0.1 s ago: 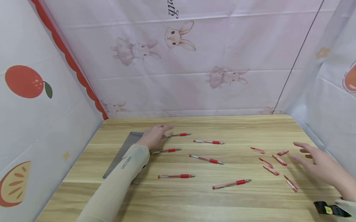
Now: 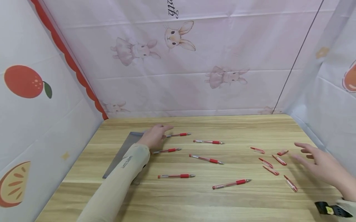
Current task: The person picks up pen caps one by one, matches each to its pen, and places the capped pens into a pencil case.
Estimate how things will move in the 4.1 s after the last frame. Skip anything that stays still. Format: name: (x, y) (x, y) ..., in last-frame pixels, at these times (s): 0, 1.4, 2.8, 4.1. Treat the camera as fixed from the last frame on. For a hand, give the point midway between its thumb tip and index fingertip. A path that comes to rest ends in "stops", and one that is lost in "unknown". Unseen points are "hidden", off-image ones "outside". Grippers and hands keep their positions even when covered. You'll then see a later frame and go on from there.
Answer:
red gel pen: (177, 135) (178, 135) (176, 135) (178, 146)
left hand: (168, 132) (169, 135) (169, 138) (169, 148)
right hand: (291, 148) (306, 154) (290, 156) (279, 153)

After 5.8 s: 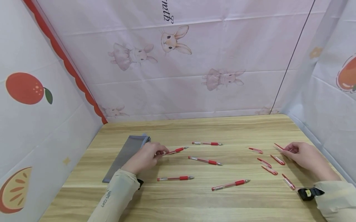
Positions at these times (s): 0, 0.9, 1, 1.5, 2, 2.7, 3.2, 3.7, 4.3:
red gel pen: (174, 152) (176, 153) (176, 153) (180, 157) (183, 162) (188, 166) (190, 168) (192, 169) (194, 167)
red and clear pen cap: (280, 147) (269, 146) (265, 147) (247, 152) (232, 159) (217, 166) (211, 169) (211, 170) (212, 166)
left hand: (163, 154) (165, 156) (165, 156) (169, 159) (173, 162) (178, 166) (178, 167) (181, 169) (186, 169)
right hand: (280, 152) (269, 152) (265, 152) (248, 158) (233, 164) (218, 169) (213, 171) (211, 172) (211, 168)

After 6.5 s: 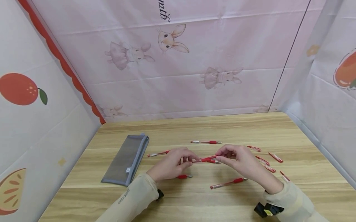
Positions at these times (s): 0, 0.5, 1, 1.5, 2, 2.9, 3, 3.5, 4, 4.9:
red gel pen: (199, 161) (196, 159) (193, 155) (187, 149) (178, 142) stops
red and clear pen cap: (213, 157) (212, 156) (209, 152) (200, 145) (191, 136) stops
left hand: (194, 162) (192, 161) (188, 157) (181, 151) (173, 144) (172, 141) (172, 142) (174, 142) (175, 141) (167, 149)
right hand: (213, 158) (213, 158) (214, 157) (217, 157) (221, 157) (229, 156) (230, 156) (232, 155) (234, 155) (243, 152)

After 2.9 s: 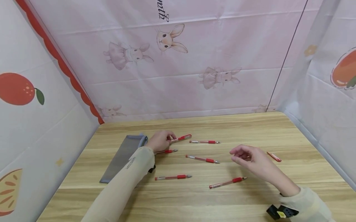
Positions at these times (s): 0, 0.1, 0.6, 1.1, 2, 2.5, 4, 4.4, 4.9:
left hand: (171, 141) (171, 142) (172, 142) (173, 141) (166, 149) (162, 152) (161, 153) (164, 153) (164, 154)
right hand: (228, 156) (229, 156) (231, 155) (233, 154) (242, 151) (259, 147) (277, 156) (275, 157) (273, 158)

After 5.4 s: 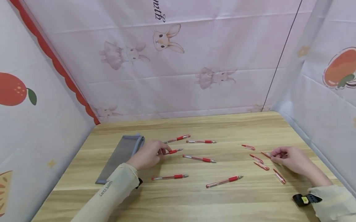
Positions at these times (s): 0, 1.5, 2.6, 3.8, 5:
red gel pen: (168, 153) (171, 151) (175, 151) (181, 152) (186, 154)
red and clear pen cap: (268, 156) (257, 149) (235, 149) (220, 151) (208, 153)
left hand: (164, 154) (167, 153) (172, 152) (178, 153) (183, 154)
right hand: (268, 156) (258, 150) (234, 150) (221, 151) (209, 154)

